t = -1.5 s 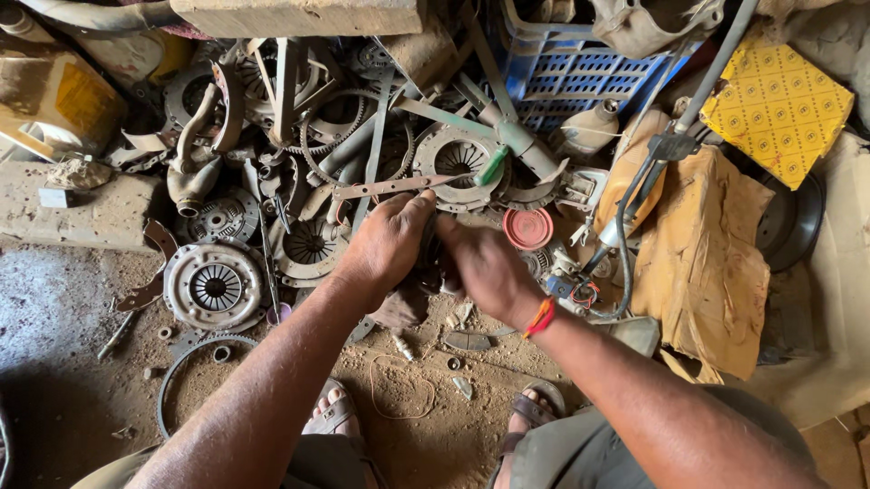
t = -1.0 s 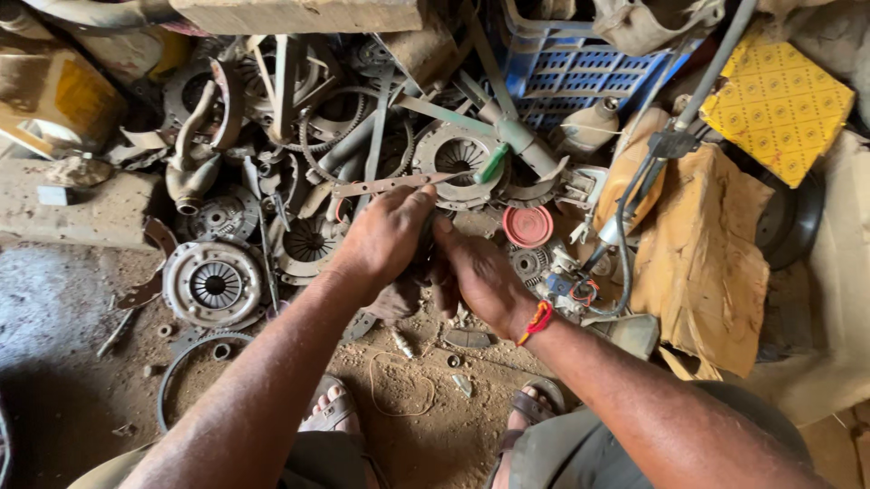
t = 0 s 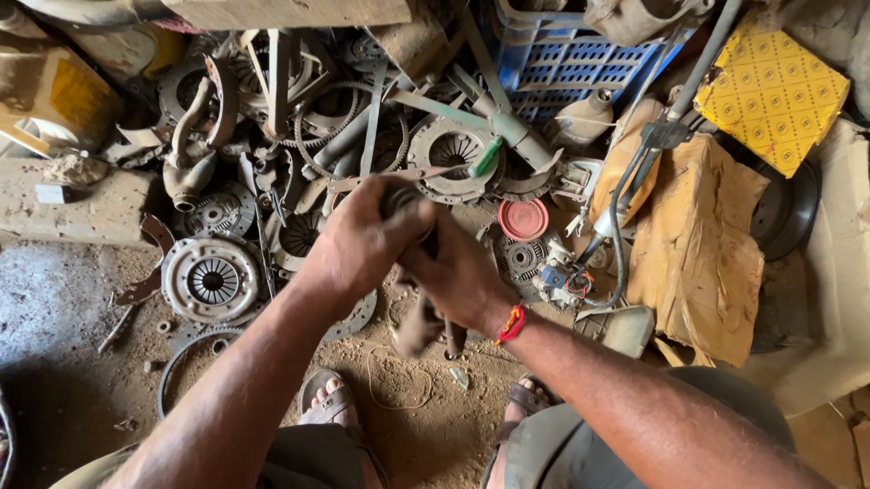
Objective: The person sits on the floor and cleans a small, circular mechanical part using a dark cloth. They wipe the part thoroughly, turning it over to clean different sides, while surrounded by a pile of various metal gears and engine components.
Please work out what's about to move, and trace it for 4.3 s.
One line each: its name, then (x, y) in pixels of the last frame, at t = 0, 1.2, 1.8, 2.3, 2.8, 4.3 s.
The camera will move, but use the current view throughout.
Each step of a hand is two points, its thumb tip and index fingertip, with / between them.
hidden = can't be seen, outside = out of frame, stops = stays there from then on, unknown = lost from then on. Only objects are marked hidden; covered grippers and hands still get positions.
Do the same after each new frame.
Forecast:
small round metal bearing: (406, 213) (416, 218) (415, 228) (433, 221) (414, 229) (391, 212)
dark brown cloth: (424, 321) (469, 217) (405, 293) (426, 294) (417, 278) (444, 221)
left hand: (416, 205)/(396, 199) (382, 203)/(404, 187) (403, 196)/(417, 190) (422, 205)/(427, 194) (394, 188)/(411, 197) (360, 178)/(396, 201)
right hand: (393, 248)/(402, 226) (501, 163)/(465, 172) (411, 256)/(419, 176) (419, 246)/(427, 168) (428, 250)/(416, 164) (467, 205)/(473, 179)

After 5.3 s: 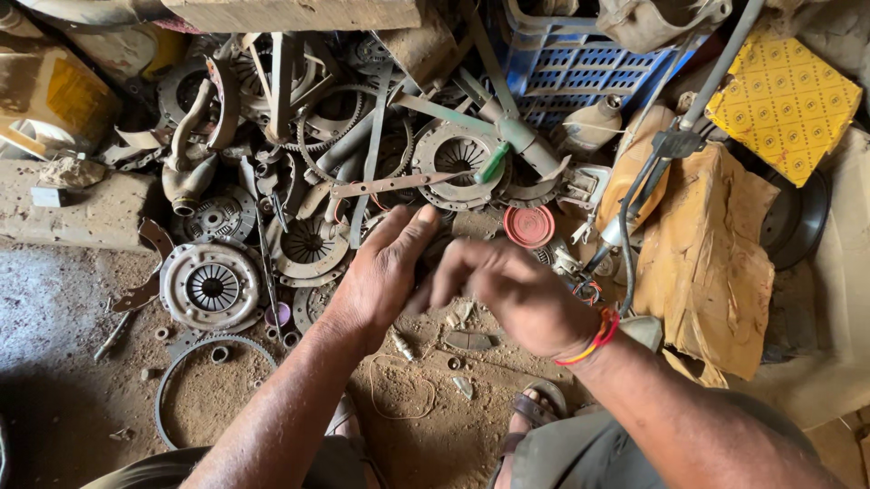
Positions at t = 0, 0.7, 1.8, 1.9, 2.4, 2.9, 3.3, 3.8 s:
small round metal bearing: (431, 255) (434, 266) (487, 224) (490, 226) (472, 217) (482, 223) (458, 241) (471, 230)
left hand: (428, 207)/(419, 207) (442, 222)/(444, 237) (463, 235)/(472, 198) (465, 236)/(472, 204) (481, 231)/(461, 209) (498, 253)/(446, 165) (454, 215)/(453, 231) (502, 264)/(452, 173)
right hand: (491, 274)/(442, 307) (417, 371)/(466, 340) (645, 171)/(555, 243) (621, 185)/(526, 201) (501, 316)/(500, 136) (609, 192)/(524, 127) (498, 352)/(480, 159) (620, 181)/(505, 140)

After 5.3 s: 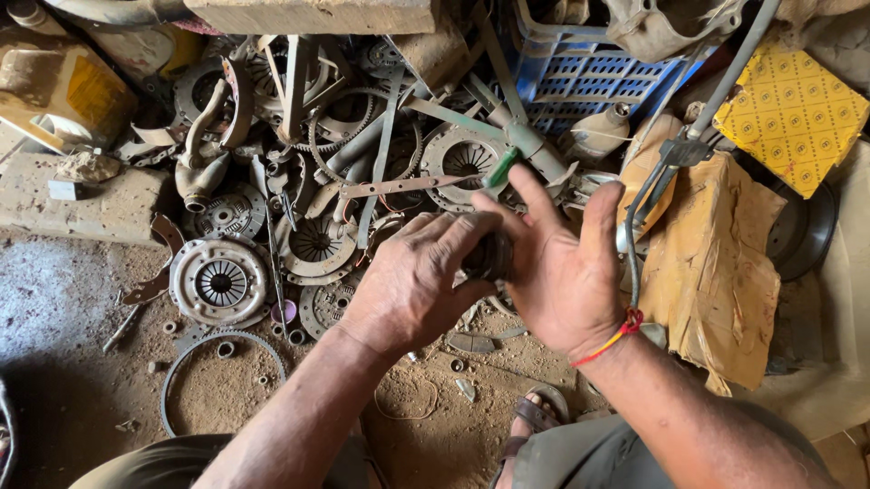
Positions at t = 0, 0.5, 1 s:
small round metal bearing: (487, 254) (458, 253) (467, 252)
left hand: (501, 289)/(495, 207) (431, 195)/(464, 229) (453, 229)/(468, 230)
right hand: (629, 191)/(509, 166) (467, 388)/(474, 182) (486, 384)/(481, 180)

